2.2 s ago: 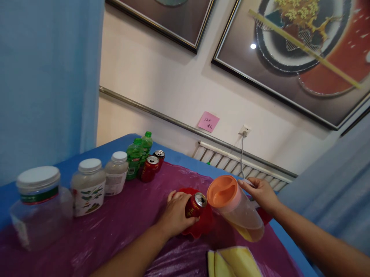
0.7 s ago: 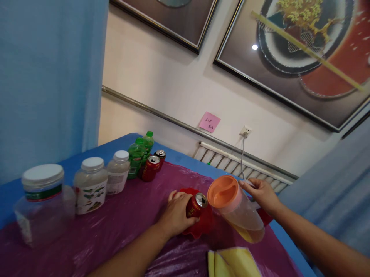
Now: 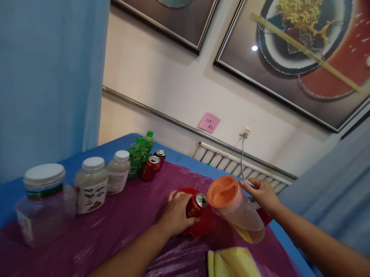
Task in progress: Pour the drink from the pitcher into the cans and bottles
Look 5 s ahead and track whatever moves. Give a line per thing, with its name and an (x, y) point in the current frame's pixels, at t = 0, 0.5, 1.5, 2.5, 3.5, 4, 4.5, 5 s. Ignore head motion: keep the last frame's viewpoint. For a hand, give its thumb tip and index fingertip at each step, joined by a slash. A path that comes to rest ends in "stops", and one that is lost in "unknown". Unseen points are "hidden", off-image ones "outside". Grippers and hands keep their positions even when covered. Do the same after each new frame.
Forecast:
clear pitcher with orange lid: (238, 209) (238, 209) (238, 210) (229, 198) (240, 199) stops
red drink can: (196, 206) (196, 207) (196, 206) (196, 200) (199, 198) (204, 211) (208, 215) (237, 220)
left hand: (198, 223)/(196, 201) (198, 222)/(196, 201) (198, 221)/(196, 201) (196, 211)/(194, 191) (198, 207)/(194, 189) (198, 221)/(197, 197) (200, 224)/(202, 200) (202, 222)/(203, 196)
right hand: (239, 182)/(253, 193) (239, 182)/(253, 193) (239, 182)/(254, 193) (250, 183)/(252, 197) (244, 224)/(246, 217) (200, 222)/(209, 200) (200, 225)/(209, 201) (224, 231)/(233, 209)

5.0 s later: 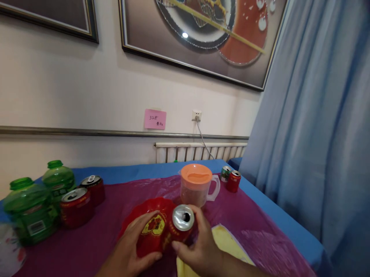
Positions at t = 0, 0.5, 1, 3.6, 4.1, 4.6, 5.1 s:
red drink can: (181, 228) (245, 190) (244, 191) (244, 196) stops
red drink can: (77, 208) (77, 208) (77, 208) (84, 212) (158, 230) (155, 230) (151, 228)
left hand: (158, 247)/(155, 214) (150, 229)/(150, 211) (148, 225)/(147, 211) (101, 209)/(94, 193) (165, 244)/(157, 198) (152, 249)/(160, 204) (149, 243)/(151, 207)
right hand: (176, 246)/(183, 212) (241, 188)/(248, 183) (239, 187)/(247, 184) unknown

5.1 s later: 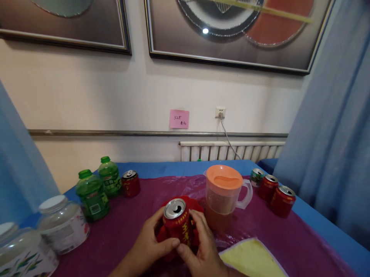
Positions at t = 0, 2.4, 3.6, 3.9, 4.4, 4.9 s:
clear pitcher with orange lid: (223, 195) (220, 200) (215, 207) stops
left hand: (177, 240)/(177, 203) (179, 231)/(174, 207) (183, 240)/(177, 219) stops
right hand: (179, 245)/(188, 212) (234, 167)/(242, 179) (212, 170)/(231, 174) stops

